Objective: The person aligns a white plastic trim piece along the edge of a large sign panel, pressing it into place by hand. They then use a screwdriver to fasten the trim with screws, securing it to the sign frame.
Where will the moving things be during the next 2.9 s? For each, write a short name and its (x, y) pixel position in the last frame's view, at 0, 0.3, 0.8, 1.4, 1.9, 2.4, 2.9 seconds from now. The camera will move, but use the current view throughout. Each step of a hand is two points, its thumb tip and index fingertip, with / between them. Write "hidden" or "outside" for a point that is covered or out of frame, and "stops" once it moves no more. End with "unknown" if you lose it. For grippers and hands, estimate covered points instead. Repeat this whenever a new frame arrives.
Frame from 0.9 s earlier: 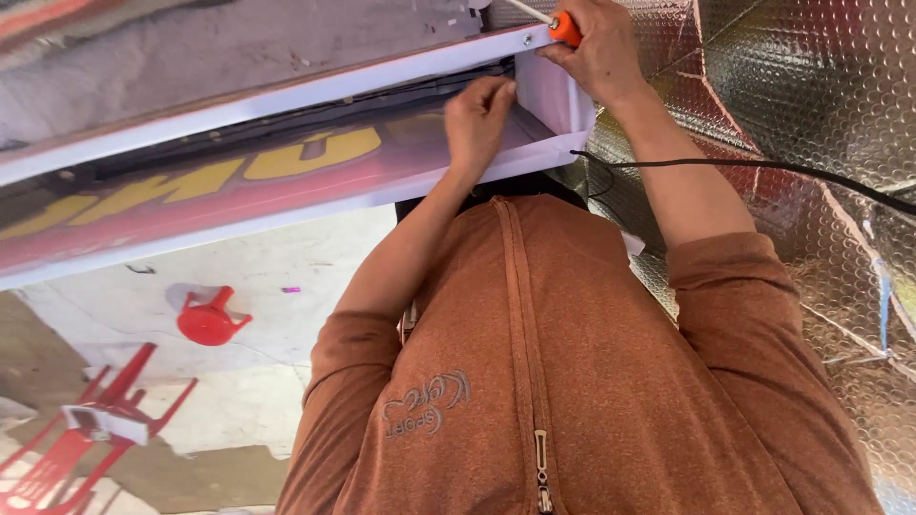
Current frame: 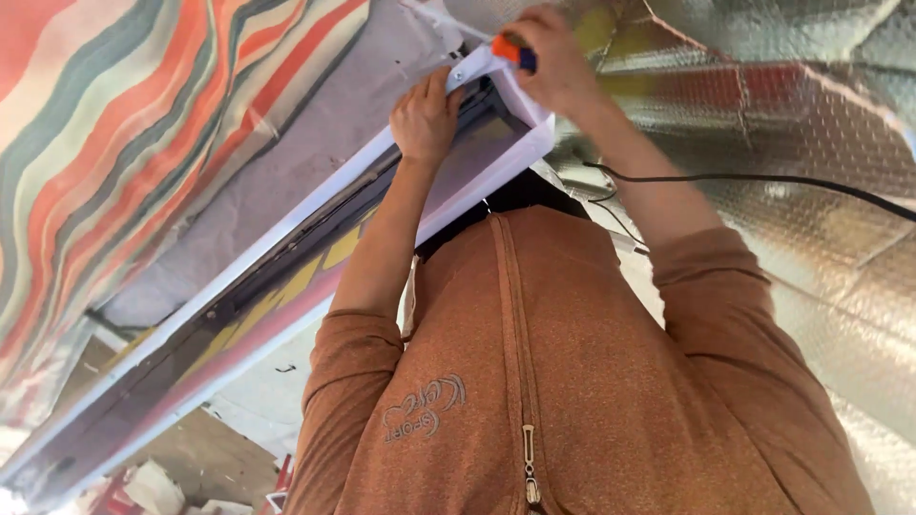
orange and blue screwdriver: (504, 49) (572, 59) (538, 98) (517, 102) (497, 91) (492, 77) (488, 83)
left hand: (460, 85)/(448, 73) (462, 79)/(445, 52) (459, 81)/(454, 63) stops
right hand: (522, 74)/(507, 35) (598, 71)/(584, 40) (555, 102)/(570, 98) (534, 105)/(539, 101) (510, 107)/(510, 82) (477, 87)/(508, 59) (477, 97)/(494, 62)

